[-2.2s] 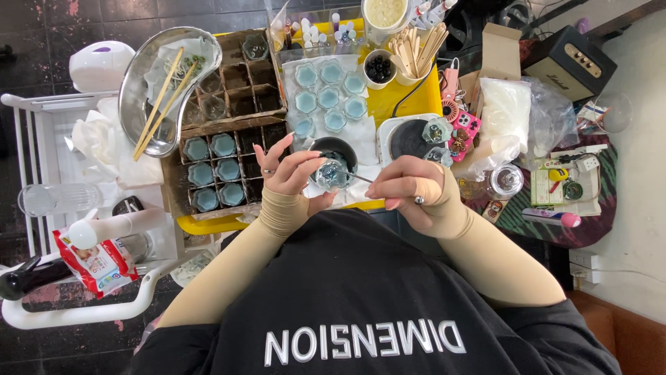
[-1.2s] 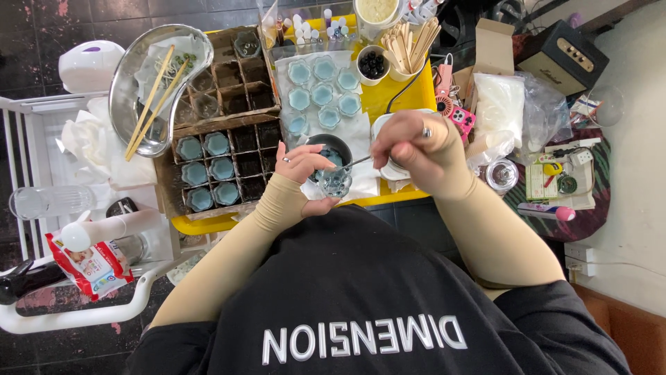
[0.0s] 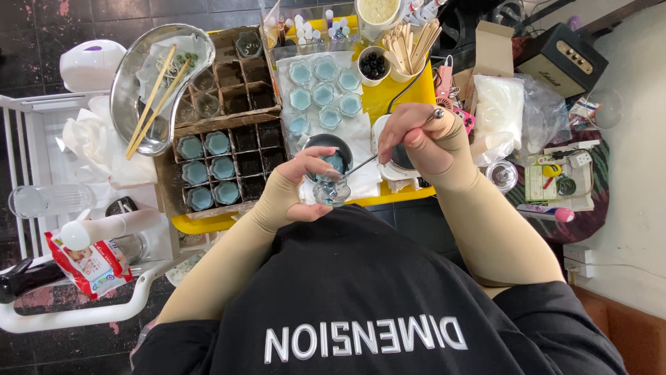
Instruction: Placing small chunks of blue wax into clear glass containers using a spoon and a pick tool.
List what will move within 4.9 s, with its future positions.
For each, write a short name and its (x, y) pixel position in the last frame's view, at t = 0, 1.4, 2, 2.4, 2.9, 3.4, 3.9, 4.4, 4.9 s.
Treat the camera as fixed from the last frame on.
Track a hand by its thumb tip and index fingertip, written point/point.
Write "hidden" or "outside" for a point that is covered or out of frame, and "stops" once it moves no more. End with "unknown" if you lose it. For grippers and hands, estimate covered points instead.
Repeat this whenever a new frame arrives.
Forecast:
long metal pick tool: (383, 152) (369, 158) (366, 169) (365, 172) (363, 170) (364, 171) (366, 173) stops
clear faceted glass with wax remnants: (331, 191) (314, 168) (312, 164) (314, 167) (315, 165) (310, 161) (253, 101) (252, 75) (256, 67)
left hand: (328, 210)/(331, 176) (310, 183)/(309, 148) (303, 184)/(306, 152) (307, 181)/(309, 150) (307, 177)/(311, 151) (305, 179)/(305, 154) (261, 113)/(244, 94) (263, 73)/(236, 58) (266, 82)/(241, 71)
right hand: (411, 139)/(398, 146) (390, 157)/(377, 160) (380, 174)/(376, 177) (374, 182)/(371, 182) (376, 176)/(371, 178) (379, 177)/(375, 182) (383, 177)/(379, 180) (383, 183)/(378, 185) (388, 178)/(381, 183)

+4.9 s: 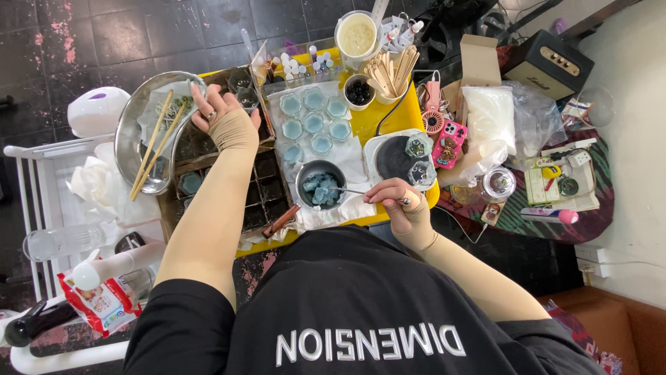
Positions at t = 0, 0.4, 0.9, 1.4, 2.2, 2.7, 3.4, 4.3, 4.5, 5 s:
long metal pick tool: (363, 193) (365, 191) (448, 167) (538, 185) (524, 185) (515, 183) (425, 219) (384, 217) (391, 208) (391, 213)
clear faceted glass with wax remnants: (247, 99) (261, 105) stops
clear faceted glass with wax remnants: (420, 173) (420, 173) (420, 173) (420, 173) (419, 176) (418, 176) (356, 184) (337, 176) stops
left hand: (257, 112)/(232, 105) (256, 124)/(222, 107) (327, 180)/(312, 161) (439, 199)/(417, 170) (445, 189)/(426, 170) (438, 190)/(427, 170) (375, 194)/(360, 180) (343, 186)/(327, 174) (341, 186)/(327, 173) (337, 189)/(327, 175)
right hand: (381, 197)/(375, 202) (385, 198)/(378, 202) (483, 177)/(461, 174) (599, 195)/(574, 190) (562, 187)/(544, 187) (552, 183)/(531, 183) (439, 242)/(438, 241) (403, 233)/(399, 234) (408, 224)/(401, 225) (407, 221)/(401, 229)

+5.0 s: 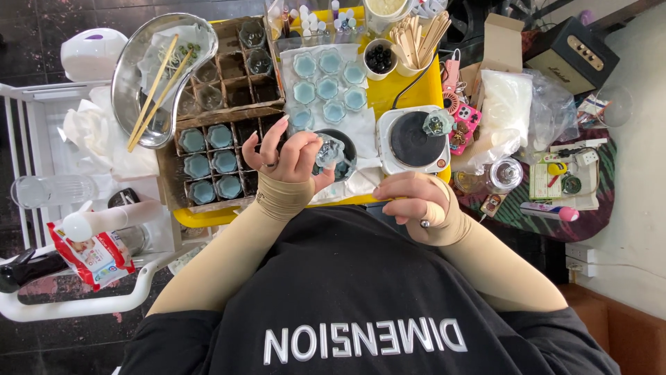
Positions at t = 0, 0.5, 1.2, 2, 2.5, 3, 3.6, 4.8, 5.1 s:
long metal pick tool: (381, 190) (376, 186) (368, 199) (355, 203) (368, 204) (398, 199) (389, 196) (387, 185) (389, 187)
clear faceted glass with wax remnants: (329, 152) (325, 157) (320, 153) (322, 152) (326, 156) (340, 158) (343, 149) (341, 153) (340, 154)
left hand: (327, 160)/(318, 144) (326, 164)/(313, 149) (323, 162)/(308, 147) (326, 162)/(308, 145) (332, 164)/(312, 146) (340, 163)/(329, 148) (340, 157)/(333, 145) (343, 163)/(330, 148) (346, 166)/(329, 148)
right hand: (396, 200)/(389, 207) (389, 195)/(387, 198) (379, 218)/(375, 221) (362, 229)/(362, 226) (379, 224)/(376, 221) (413, 223)/(409, 218) (407, 220)/(402, 220) (399, 205)/(394, 203) (406, 204)/(397, 205)

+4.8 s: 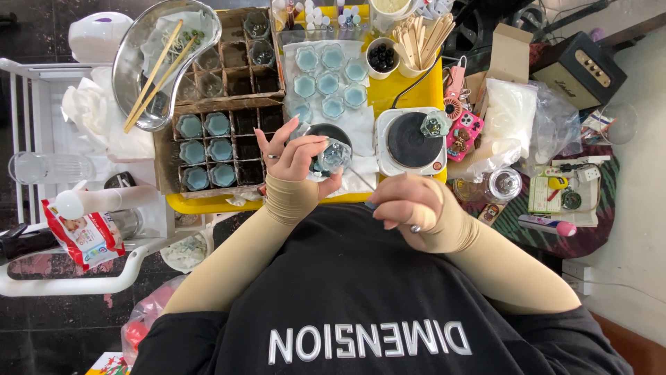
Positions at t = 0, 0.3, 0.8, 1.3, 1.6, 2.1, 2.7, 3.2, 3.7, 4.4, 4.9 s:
long metal pick tool: (376, 192) (378, 194) (394, 192) (393, 189) (382, 197) (381, 162) (378, 169) (374, 184) stops
clear faceted glass with wax remnants: (334, 155) (333, 157) (335, 158) (336, 157) (337, 155) (330, 143) (329, 138) (326, 136) (326, 132) (329, 133) (331, 135)
left hand: (335, 166)/(323, 149) (338, 169)/(322, 149) (343, 168)/(326, 148) (342, 166)/(327, 145) (338, 172)/(327, 149) (323, 146)/(321, 142) (326, 136)/(315, 137) (324, 137)/(317, 135) (318, 133)/(316, 136) (322, 135)/(317, 138) (324, 137)/(319, 142)
right hand: (387, 213)/(380, 211) (394, 213)/(384, 213) (406, 205)/(403, 207) (405, 205)/(403, 203) (403, 212)/(396, 215) (400, 168)/(391, 176) (397, 179)/(387, 188) (392, 206)/(380, 207) (379, 209)/(373, 210) (374, 221)/(371, 217) (376, 218)/(375, 214)

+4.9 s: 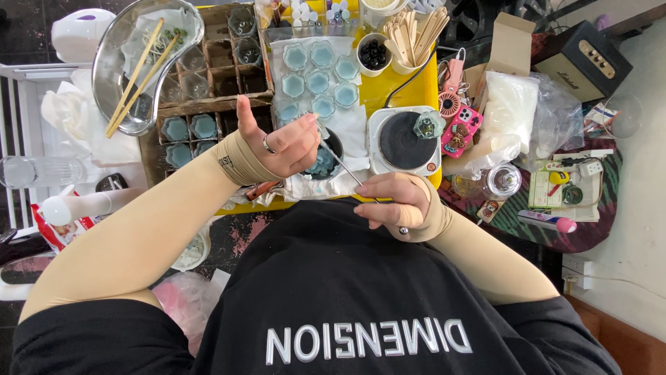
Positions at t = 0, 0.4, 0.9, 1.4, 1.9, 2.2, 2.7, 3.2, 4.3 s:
long metal pick tool: (362, 185) (362, 177) (359, 182) (354, 175) (343, 176) (338, 177) (384, 168) (549, 167) (562, 177)
clear faceted glass with wax remnants: (319, 132) (317, 131) (304, 123) (234, 81) (254, 82) (255, 82) (253, 90) stops
faceted glass with wax and green bits: (428, 126) (428, 126) (428, 126) (428, 126) (428, 126) (428, 126) (428, 126) (428, 126) (435, 146)
left hand: (312, 134)/(307, 139) (309, 136)/(305, 139) (298, 122)/(295, 120) (245, 96)/(218, 80) (260, 95)/(241, 79) (264, 100)/(243, 78) (294, 116)/(277, 92) (435, 169)/(428, 126) (446, 162)/(434, 139)
right hand: (365, 215)/(363, 211) (368, 210)/(365, 204) (368, 205)/(361, 200) (362, 191)/(353, 189) (351, 192)/(340, 188) (346, 195)/(334, 189) (388, 180)/(383, 178) (594, 189)/(572, 176) (604, 196)/(582, 185)

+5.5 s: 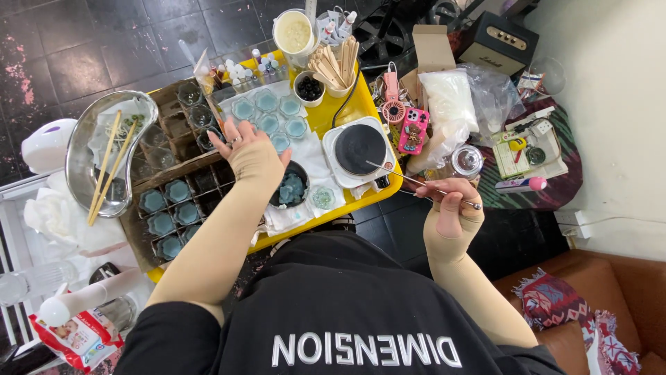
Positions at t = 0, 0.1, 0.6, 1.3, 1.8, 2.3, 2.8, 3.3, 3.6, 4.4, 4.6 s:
long metal pick tool: (423, 184) (425, 184) (440, 175) (497, 159) (489, 160) (475, 159) (484, 157) (487, 159) (484, 158) (503, 150) (505, 150)
faceted glass full of blue wax: (279, 143) (279, 143) (283, 144) (384, 138) (388, 131) stops
faceted glass full of blue wax: (296, 128) (296, 128) (296, 128) (296, 128) (296, 128) (299, 133) (343, 149) (347, 146) stops
left hand: (289, 153)/(258, 140) (290, 150)/(257, 141) (294, 156)/(264, 143) (382, 157)/(368, 136) (323, 145)/(311, 127) (312, 145)/(285, 127) (353, 164)/(339, 144) (355, 164)/(340, 142) (283, 157)/(251, 145) (264, 167)/(226, 150) (264, 163)/(231, 154)
right hand: (457, 194)/(443, 188) (458, 195)/(445, 189) (472, 182)/(460, 178) (541, 168)/(523, 160) (531, 165)/(515, 160) (515, 168)/(499, 161) (525, 166)/(508, 160) (526, 166)/(508, 161) (526, 164)/(509, 158) (555, 159)/(537, 153) (560, 160)/(544, 153)

